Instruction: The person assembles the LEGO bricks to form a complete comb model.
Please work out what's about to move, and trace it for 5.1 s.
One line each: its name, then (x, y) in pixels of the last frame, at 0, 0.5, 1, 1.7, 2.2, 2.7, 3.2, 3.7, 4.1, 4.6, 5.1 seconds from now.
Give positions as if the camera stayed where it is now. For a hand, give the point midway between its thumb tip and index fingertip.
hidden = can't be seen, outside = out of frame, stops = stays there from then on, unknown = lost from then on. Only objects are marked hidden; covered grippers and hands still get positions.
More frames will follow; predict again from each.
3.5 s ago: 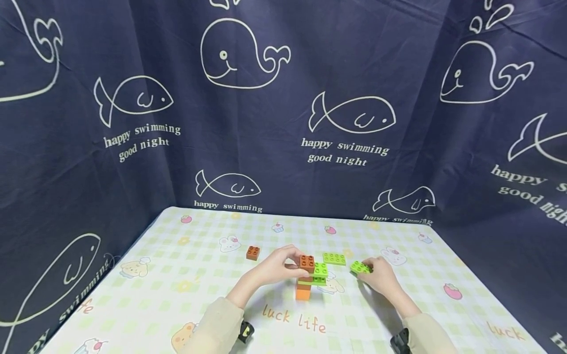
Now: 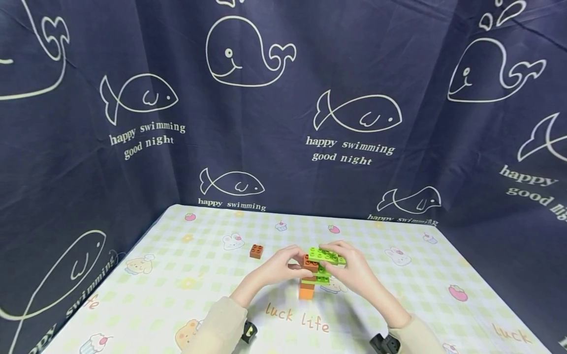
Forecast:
left hand: (316, 270) (316, 271) (314, 271) (314, 272) (314, 272) (315, 273) (315, 271) (317, 273) (316, 270) (301, 254) (287, 246)
right hand: (326, 255) (324, 258) (321, 259) (320, 262) stops

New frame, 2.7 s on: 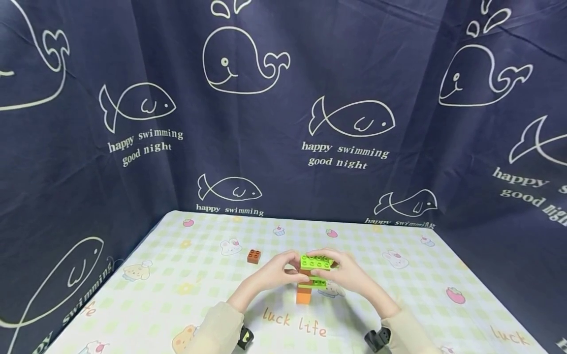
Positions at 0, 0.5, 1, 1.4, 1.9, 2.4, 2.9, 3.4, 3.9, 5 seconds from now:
left hand: (311, 276) (311, 274) (313, 276) (312, 273) (297, 257) (283, 249) (274, 247) (268, 252) (263, 258) (265, 258)

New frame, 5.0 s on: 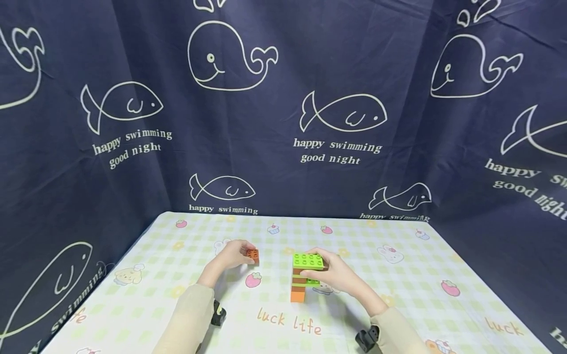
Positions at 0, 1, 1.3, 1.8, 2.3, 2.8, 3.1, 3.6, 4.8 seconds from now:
brown square LEGO brick: (252, 256) (268, 249) (273, 249) (279, 245) (286, 246) (294, 251) (298, 252) (300, 254) (301, 256)
left hand: (259, 257) (276, 251) (280, 250) (287, 246) (293, 247) (302, 253) (305, 254) (308, 257) (309, 258)

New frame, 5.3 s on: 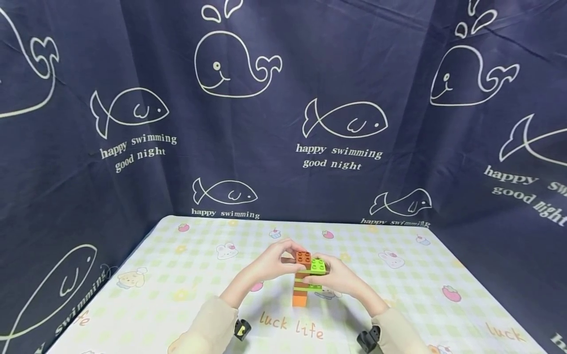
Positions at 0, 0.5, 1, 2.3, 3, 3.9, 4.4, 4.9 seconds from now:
right hand: (309, 274) (309, 272) (311, 271) (335, 262) (337, 259) (336, 264) stops

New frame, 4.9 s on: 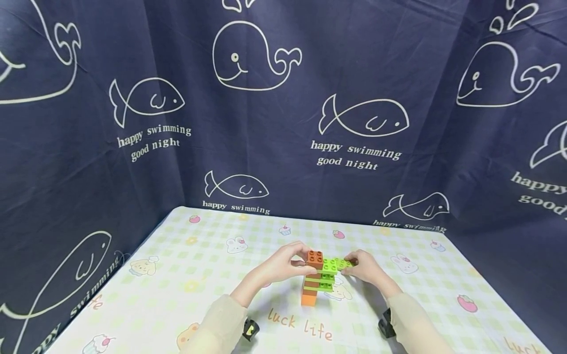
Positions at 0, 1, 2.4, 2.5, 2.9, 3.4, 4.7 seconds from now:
lime green flat LEGO plate: (343, 264) (341, 253) (333, 244) (332, 244) (329, 247) (325, 251) (323, 255)
right hand: (349, 267) (345, 255) (336, 246) (335, 246) (331, 249) (327, 253) (325, 257)

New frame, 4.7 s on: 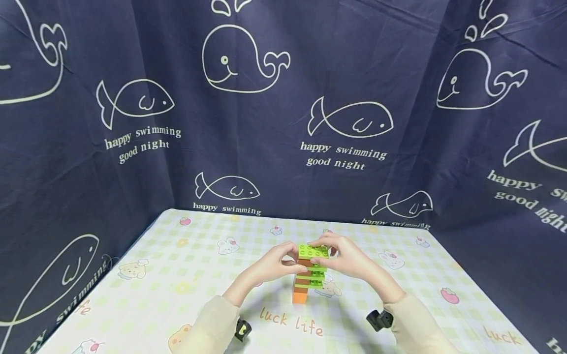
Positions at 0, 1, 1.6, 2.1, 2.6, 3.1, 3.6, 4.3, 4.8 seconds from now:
lime green flat LEGO plate: (315, 269) (316, 269) (315, 268) (315, 269) (316, 269) (316, 268) (316, 267) (313, 252) (308, 257)
brown square LEGO brick: (304, 262) (305, 262) (305, 262) (305, 263) (305, 263) (305, 263) (305, 262) (304, 245) (299, 250)
lime green flat LEGO plate: (314, 252) (314, 252) (314, 252) (314, 252) (314, 253) (313, 252) (313, 251) (311, 237) (304, 243)
left hand: (309, 266) (310, 266) (309, 266) (309, 267) (309, 266) (308, 265) (306, 265) (306, 248) (299, 253)
right hand: (315, 254) (316, 255) (316, 256) (316, 257) (315, 256) (324, 253) (328, 254) (329, 239) (322, 245)

